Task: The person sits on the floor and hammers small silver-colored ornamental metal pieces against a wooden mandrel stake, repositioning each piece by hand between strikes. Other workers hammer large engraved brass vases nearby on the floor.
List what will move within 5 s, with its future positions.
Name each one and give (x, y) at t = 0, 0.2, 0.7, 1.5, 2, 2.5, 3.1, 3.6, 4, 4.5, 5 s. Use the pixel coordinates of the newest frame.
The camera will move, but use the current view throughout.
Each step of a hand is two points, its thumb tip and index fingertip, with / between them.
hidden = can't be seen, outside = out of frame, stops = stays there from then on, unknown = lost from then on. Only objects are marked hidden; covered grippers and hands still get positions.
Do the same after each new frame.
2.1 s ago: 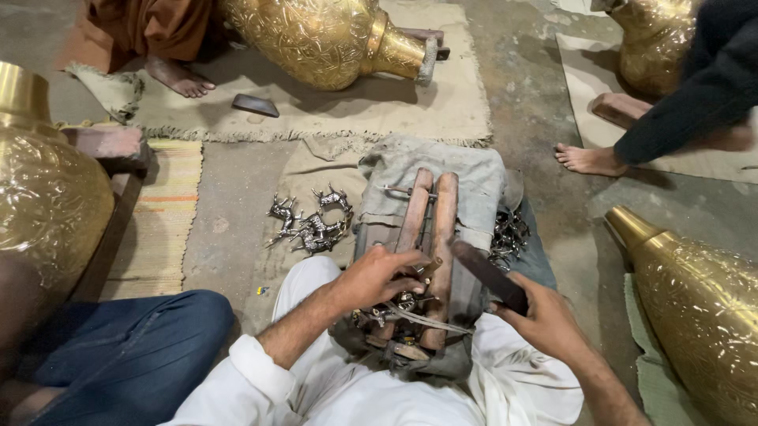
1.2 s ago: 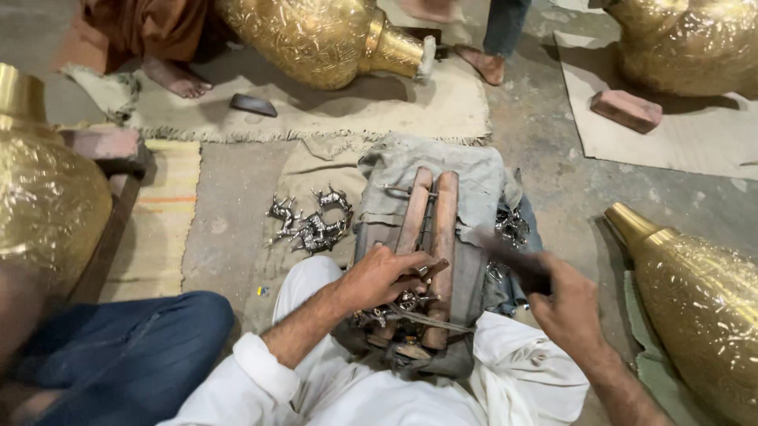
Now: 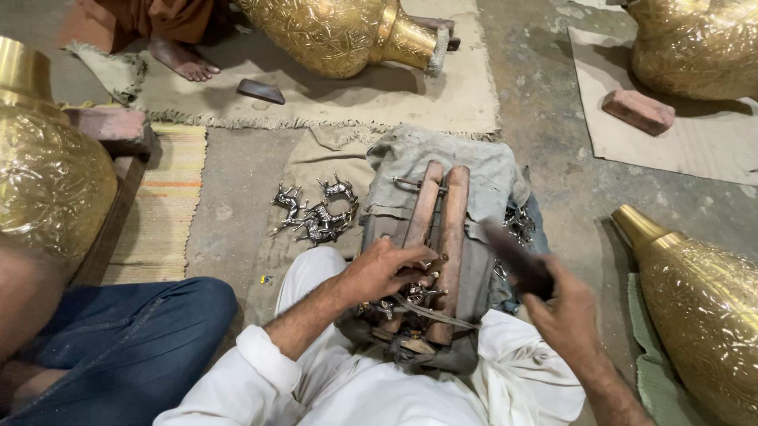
dark wooden striking stick: (533, 275) (534, 271) (543, 284) (542, 276) (555, 268) (554, 271) (684, 243) (603, 269) (514, 288) (525, 258) (534, 256)
small metal chisel: (434, 264) (437, 267) (432, 268) (443, 265) (443, 268) (442, 267) (418, 255) (401, 246) (424, 257) (418, 264) (419, 263)
left hand: (422, 279)/(435, 255) (423, 279)/(438, 257) (418, 280)/(438, 262) (434, 282)/(441, 258) (432, 284)/(442, 260) (432, 284)/(443, 259) (418, 272)/(421, 247) (419, 261)/(415, 232) (424, 272)/(425, 250) (415, 274)/(416, 251) (400, 280)/(416, 247)
right hand: (519, 286)/(529, 260) (541, 286)/(538, 249) (542, 300)/(535, 262) (534, 291)/(540, 260) (542, 283)/(555, 263) (549, 289)/(555, 265) (637, 257)/(646, 256) (572, 269)/(570, 252) (496, 305)/(503, 281) (519, 272)/(523, 238) (535, 267)/(516, 234)

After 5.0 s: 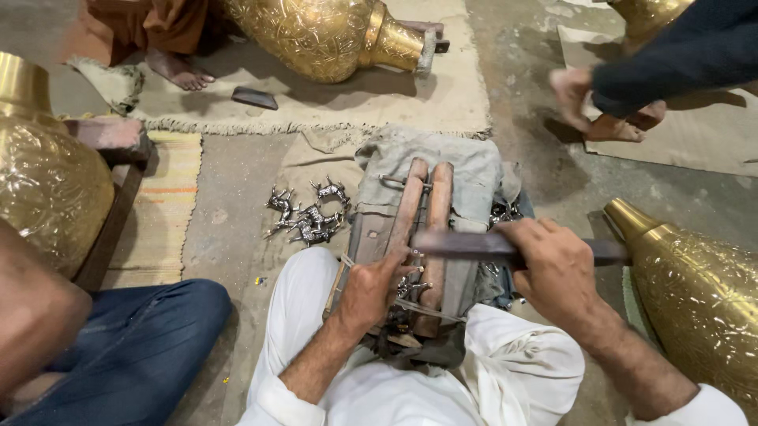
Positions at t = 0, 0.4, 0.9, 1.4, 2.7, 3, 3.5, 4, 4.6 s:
dark wooden striking stick: (519, 248) (519, 248) (524, 247) (505, 234) (491, 194) (506, 203) (509, 207) (505, 245) (518, 259)
small metal chisel: (409, 260) (406, 262) (384, 261) (393, 251) (401, 245) (402, 246) (403, 248) (386, 248) (417, 263)
left hand: (391, 277)/(405, 244) (397, 274)/(409, 247) (397, 259)/(396, 238) (403, 263)/(391, 236) (409, 265)/(394, 248) (409, 262)/(396, 243) (406, 266)/(396, 246) (397, 260)/(395, 240) (410, 276)/(417, 257)
right hand: (520, 260)/(500, 228) (521, 261)/(503, 230) (521, 264)/(507, 228) (502, 250)/(488, 217) (495, 210)/(481, 182) (501, 216)/(480, 192) (505, 215)/(487, 201) (500, 266)/(492, 232) (522, 274)/(515, 237)

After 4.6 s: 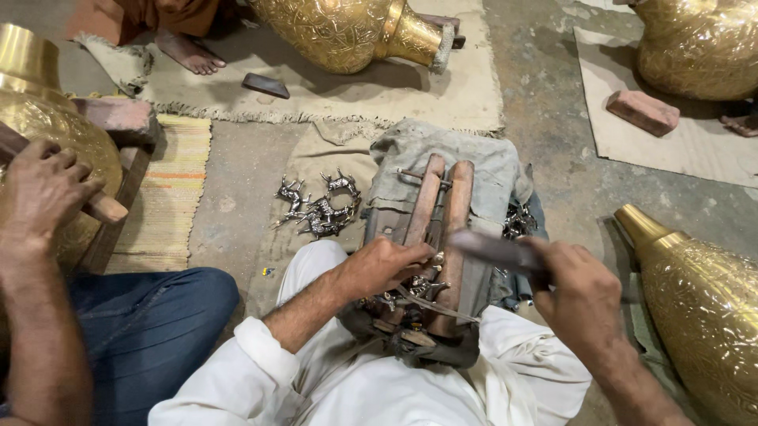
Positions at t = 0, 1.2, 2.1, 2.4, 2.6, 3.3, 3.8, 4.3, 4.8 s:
dark wooden striking stick: (533, 262) (557, 285) (546, 275) (543, 261) (539, 269) (551, 266) (551, 275) (535, 276) (542, 264)
small metal chisel: (430, 260) (434, 263) (427, 254) (436, 252) (440, 254) (442, 255) (438, 253) (449, 252) (448, 252)
left hand: (422, 273)/(430, 255) (411, 277)/(440, 257) (422, 267)/(432, 244) (427, 265)/(440, 244) (427, 265)/(445, 244) (422, 265)/(442, 248) (423, 266)/(443, 244) (436, 265)/(448, 242) (436, 266)/(443, 244)
right hand: (536, 277)/(531, 239) (553, 296)/(540, 260) (542, 290)/(540, 249) (535, 279)/(538, 252) (534, 279)/(536, 247) (553, 279)/(538, 243) (547, 293)/(541, 250) (526, 294)/(534, 257) (534, 277)/(539, 246)

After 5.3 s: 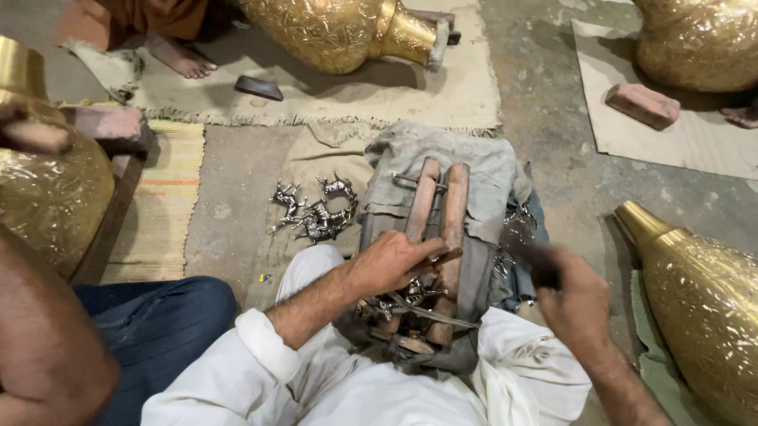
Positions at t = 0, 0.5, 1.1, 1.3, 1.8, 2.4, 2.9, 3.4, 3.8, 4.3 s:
dark wooden striking stick: (542, 266) (544, 274) (543, 257) (527, 258) (546, 257) (543, 249) (541, 266) (511, 319) (507, 315) (503, 246)
small metal chisel: (445, 257) (443, 251) (425, 260) (427, 258) (422, 257) (427, 257) (415, 243) (444, 261) (401, 255) (400, 266)
left hand: (434, 270)/(441, 250) (430, 270)/(438, 242) (422, 275)/(425, 251) (421, 276)/(426, 251) (420, 272)/(427, 250) (424, 272)/(429, 250) (417, 256)/(417, 228) (432, 280)/(447, 253) (415, 266)/(401, 239) (412, 269)/(396, 252)
right hand: (541, 279)/(543, 246) (537, 284)/(532, 248) (525, 266)/(538, 243) (537, 273)/(525, 236) (539, 274)/(524, 236) (546, 266)/(530, 233) (535, 281)/(530, 244) (490, 331)/(494, 310) (488, 328)/(496, 298) (498, 262)/(485, 227)

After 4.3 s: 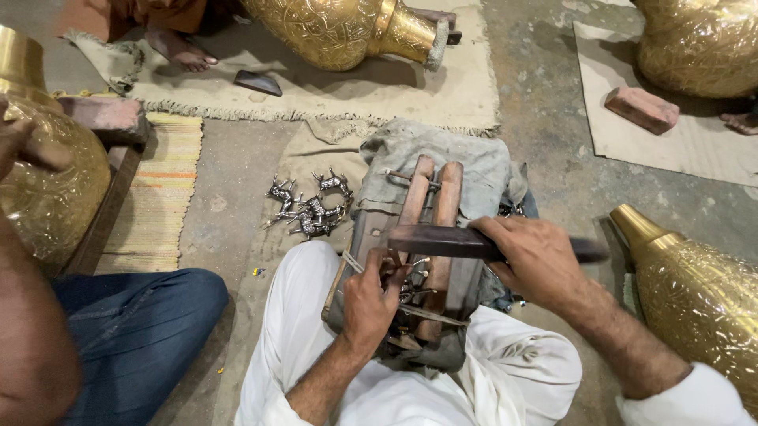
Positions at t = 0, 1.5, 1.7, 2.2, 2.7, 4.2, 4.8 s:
dark wooden striking stick: (495, 245) (489, 203) (494, 202) (511, 211) (502, 280) (531, 303) (522, 316)
small metal chisel: (392, 263) (391, 259) (390, 259) (390, 262) (426, 258) (445, 270) (445, 275)
left hand: (404, 266)/(389, 249) (402, 270)/(391, 250) (398, 271)/(391, 254) (406, 270)/(392, 260) (423, 277)/(433, 247) (427, 286)/(448, 261) (428, 287)/(443, 270)
right hand: (489, 261)/(477, 226) (488, 210)/(459, 188) (487, 202)/(460, 180) (490, 218)/(474, 206) (486, 299)/(490, 274) (513, 309)/(531, 292) (515, 326)/(528, 298)

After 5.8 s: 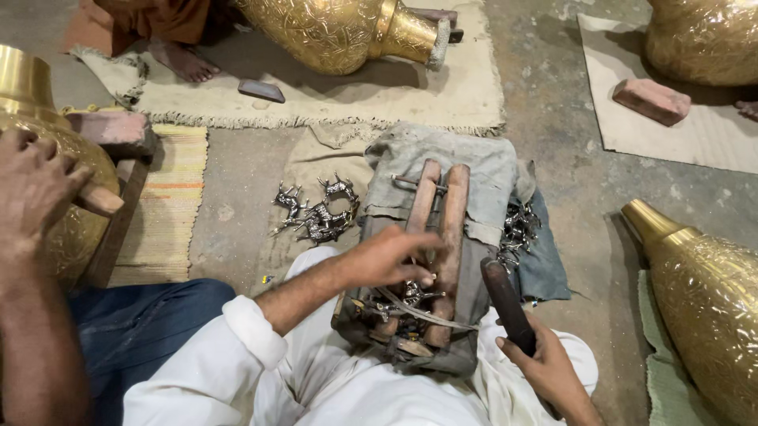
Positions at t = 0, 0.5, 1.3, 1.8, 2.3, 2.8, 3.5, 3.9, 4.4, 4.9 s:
dark wooden striking stick: (519, 331) (531, 313) (542, 312) (546, 313) (559, 316) (539, 321) (565, 316) (527, 337) (503, 358) (514, 318)
small metal chisel: (422, 257) (444, 273) (446, 278) (449, 280) (449, 283) (444, 281) (454, 280) (427, 244) (447, 272) (429, 263)
left hand: (433, 283)/(449, 248) (425, 284)/(448, 262) (430, 290)/(452, 268) (427, 290)/(455, 274) (429, 293)/(454, 276) (430, 293)/(453, 276) (436, 292)/(455, 271) (421, 265)/(427, 228) (437, 293)/(449, 263) (429, 281)/(431, 250)
right hand: (498, 341)/(503, 320) (511, 313)/(530, 296) (538, 323)/(540, 292) (543, 321)/(549, 292) (545, 323)/(562, 294) (536, 339)/(540, 303) (546, 317)/(564, 300) (507, 346)/(517, 327) (481, 366)/(486, 349) (492, 329)/(503, 311)

